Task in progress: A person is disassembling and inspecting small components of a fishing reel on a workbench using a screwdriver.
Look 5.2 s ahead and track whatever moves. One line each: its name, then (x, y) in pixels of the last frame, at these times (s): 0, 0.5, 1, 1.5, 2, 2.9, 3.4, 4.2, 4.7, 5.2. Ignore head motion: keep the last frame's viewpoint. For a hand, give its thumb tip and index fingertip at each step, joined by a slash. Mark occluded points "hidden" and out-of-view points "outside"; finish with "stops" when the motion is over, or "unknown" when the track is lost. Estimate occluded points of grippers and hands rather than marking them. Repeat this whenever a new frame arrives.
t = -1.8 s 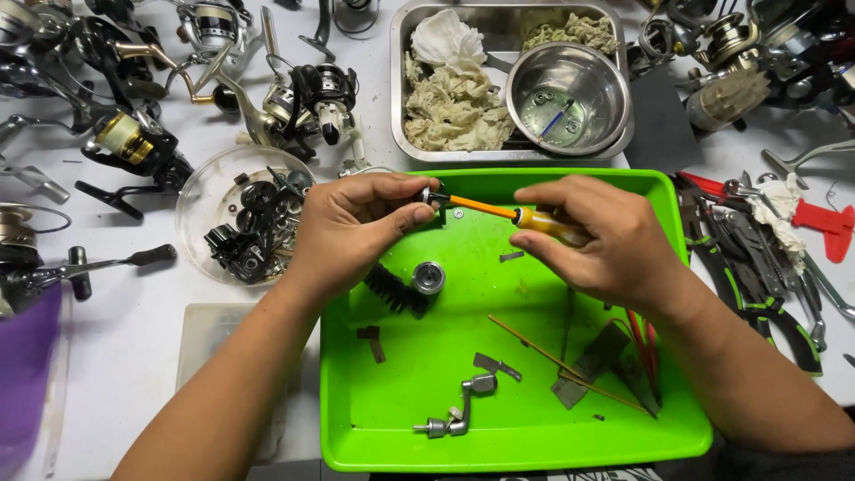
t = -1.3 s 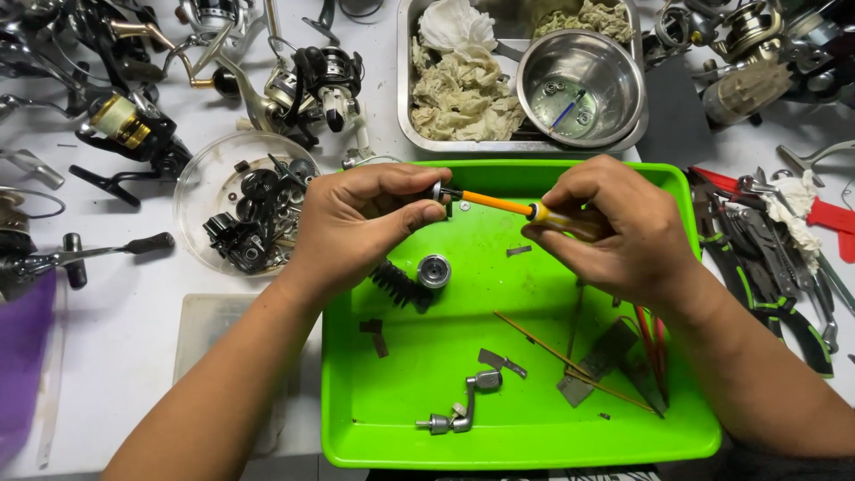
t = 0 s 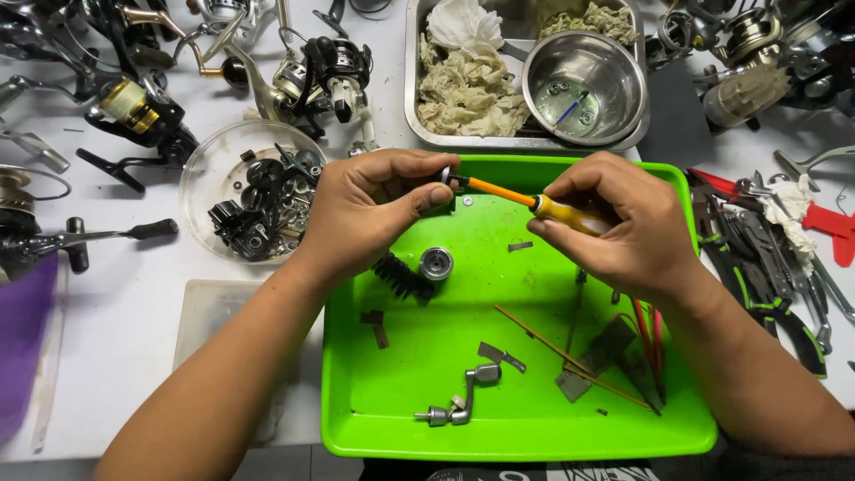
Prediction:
yellow-handled screwdriver with orange shaft: (540, 206) (541, 203) (538, 203) (536, 209) (540, 202) (523, 212) (519, 214) (513, 227) (524, 216) (814, 176)
small round metal reel cap: (448, 178) (447, 178) (449, 182) (452, 185) (448, 163) (433, 175) (430, 181) (435, 193) (446, 191) (456, 189)
left hand: (448, 198)/(451, 161) (446, 196)/(449, 164) (448, 201)/(450, 170) (453, 204)/(454, 174) (444, 178)/(452, 146) (424, 160)/(444, 158) (428, 158)/(437, 172) (431, 167)/(453, 188) (420, 153)/(444, 179) (470, 212)/(464, 191)
right hand: (531, 223)/(554, 200) (530, 220)/(545, 193) (532, 223)/(525, 196) (528, 226)/(523, 196) (533, 214)/(528, 187) (527, 225)/(518, 209) (525, 226)/(513, 211) (515, 240)/(504, 221) (520, 232)/(507, 204) (803, 192)/(816, 144)

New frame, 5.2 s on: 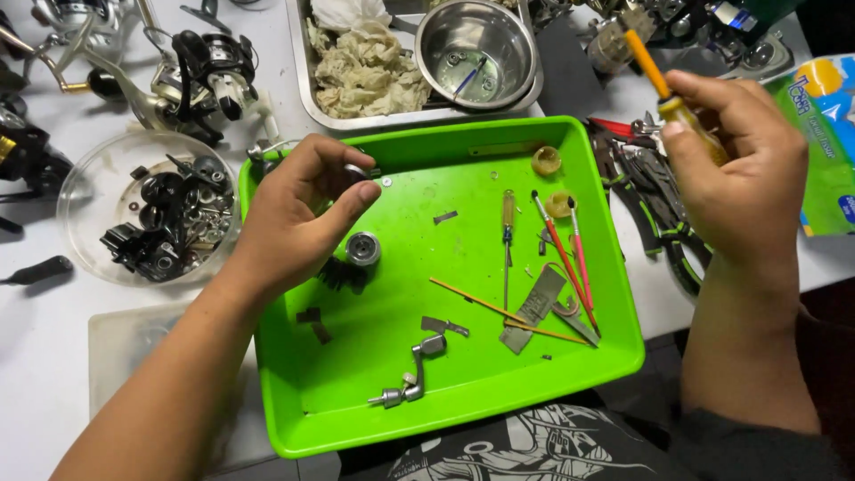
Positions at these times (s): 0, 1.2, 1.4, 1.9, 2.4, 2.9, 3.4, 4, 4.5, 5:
yellow-handled screwdriver with orange shaft: (671, 104) (634, 176) stops
small round metal reel cap: (357, 171) (390, 215) (395, 218) (398, 210) stops
left hand: (375, 191)/(366, 172) (395, 223)/(414, 174) (400, 227)/(412, 160) (399, 214)/(406, 190) (410, 223)/(407, 192) (403, 213)/(408, 186) (410, 227)/(401, 174) stops
right hand: (670, 122)/(672, 76) (405, 209)/(407, 201) (410, 211)/(412, 208) (417, 206)/(416, 208) (415, 208)/(412, 206) (418, 204)/(414, 204) (420, 203)/(410, 203) (423, 203)/(418, 197) (417, 199)/(417, 196) (414, 202)/(415, 200)

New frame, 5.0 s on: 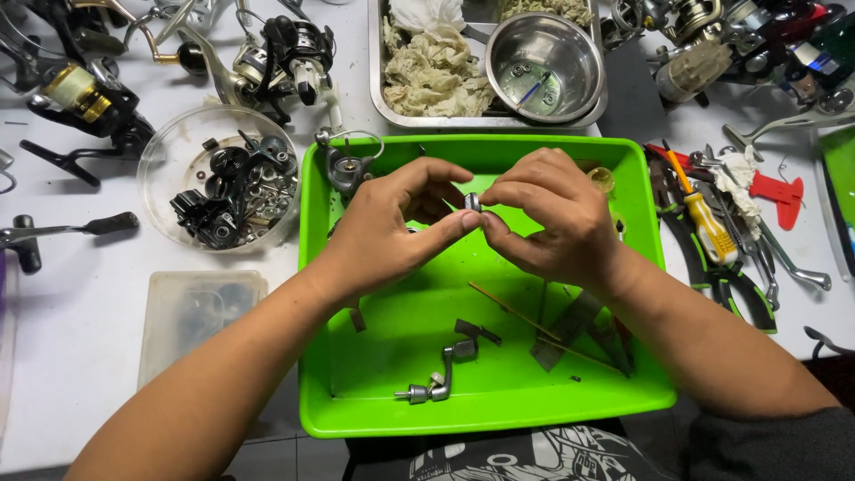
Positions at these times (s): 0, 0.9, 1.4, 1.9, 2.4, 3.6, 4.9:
small round metal reel cap: (473, 203) (473, 205) (472, 205) (473, 209) (461, 227) (409, 321) (409, 321)
left hand: (474, 222)/(473, 175) (469, 220)/(472, 197) (468, 219)/(477, 188) (456, 205)/(465, 169) (410, 182)/(431, 167) (396, 147)/(426, 120) (540, 84)/(550, 89)
right hand: (478, 202)/(480, 200) (478, 205)/(479, 204) (479, 205)/(480, 204) (478, 209)/(482, 201) (467, 232)/(471, 219) (614, 92)/(620, 79) (602, 50)/(602, 39)

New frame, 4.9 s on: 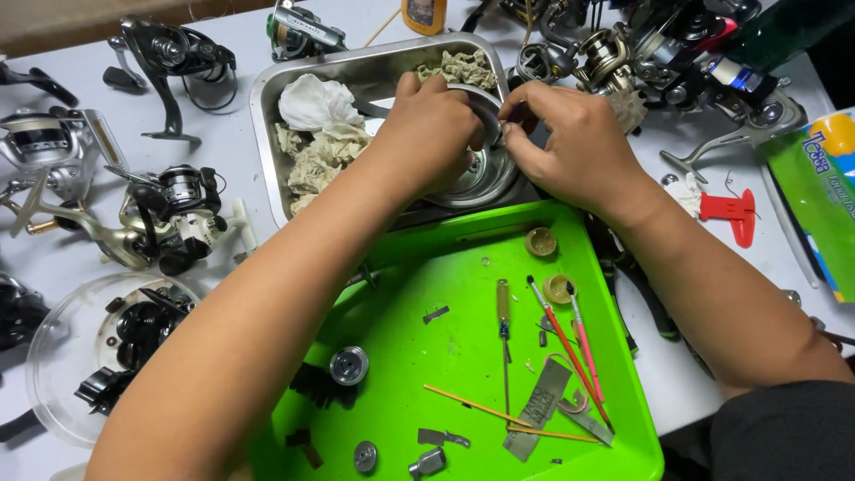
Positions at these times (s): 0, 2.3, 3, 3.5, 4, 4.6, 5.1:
right hand: (508, 127)/(505, 118) (498, 219)/(512, 191) (512, 204)/(508, 182) (457, 190)/(452, 176) (386, 201)/(361, 197) (368, 176)/(360, 174) (367, 147)/(364, 149)

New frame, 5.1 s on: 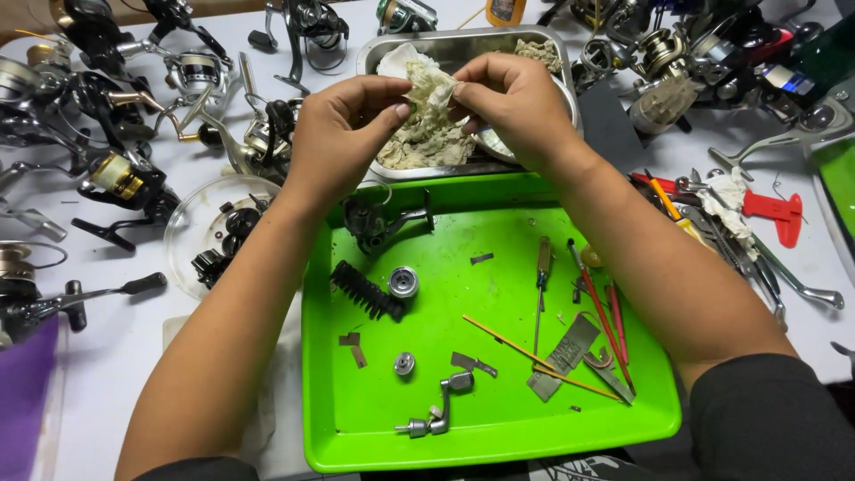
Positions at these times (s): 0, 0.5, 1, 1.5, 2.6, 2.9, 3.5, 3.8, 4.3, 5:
stained crumpled tissue rag: (429, 96) (429, 103) (438, 115) (437, 123) (435, 116) (438, 115) (431, 120) (431, 113) (431, 125) (429, 110)
left hand: (409, 112)/(411, 88) (430, 109)/(430, 76) (432, 109)/(440, 98) (429, 111)/(441, 100) (429, 113)/(434, 103) (432, 118)/(439, 94) (423, 110)/(435, 95) (428, 97)/(433, 84) (430, 114)/(437, 107) (426, 108)/(429, 114)
right hand: (454, 89)/(452, 92) (442, 112)/(436, 105) (450, 105)/(449, 100) (441, 107)/(438, 95) (447, 103)/(442, 98) (450, 98)/(446, 96) (448, 103)/(445, 103) (452, 98)/(448, 100) (441, 110)/(438, 110) (437, 114)/(437, 79)

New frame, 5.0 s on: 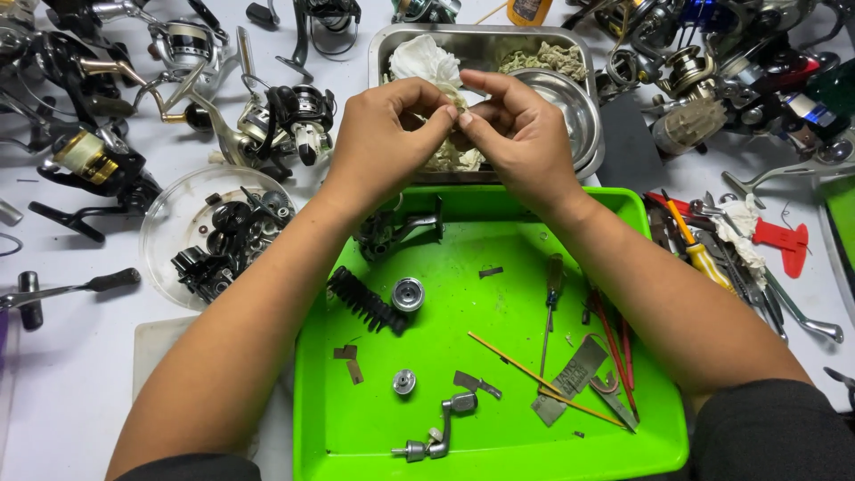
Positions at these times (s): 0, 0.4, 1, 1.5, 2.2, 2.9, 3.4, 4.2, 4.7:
stained crumpled tissue rag: (454, 115) (450, 125) (460, 139) (460, 125) (450, 115) (448, 116) (455, 115) (450, 103) (456, 120)
small metal ball bearing: hidden (442, 101) (465, 118) (467, 117) hidden hidden hidden (447, 94) (458, 104)
left hand: (448, 111)/(451, 119) (433, 97)/(437, 116) (458, 111)/(463, 126) (464, 113)/(460, 125) (437, 91)/(437, 102) (446, 93)/(447, 80) (448, 109)/(450, 94) (447, 100)/(448, 83) (448, 108)/(454, 90)
right hand: (459, 119)/(461, 80) (463, 115)/(458, 95) (474, 112)/(474, 130) (474, 114)/(475, 129) (500, 261)/(474, 251) (494, 157)/(489, 158) (474, 86)/(469, 83) (462, 106)/(458, 95) (467, 114)/(464, 114)

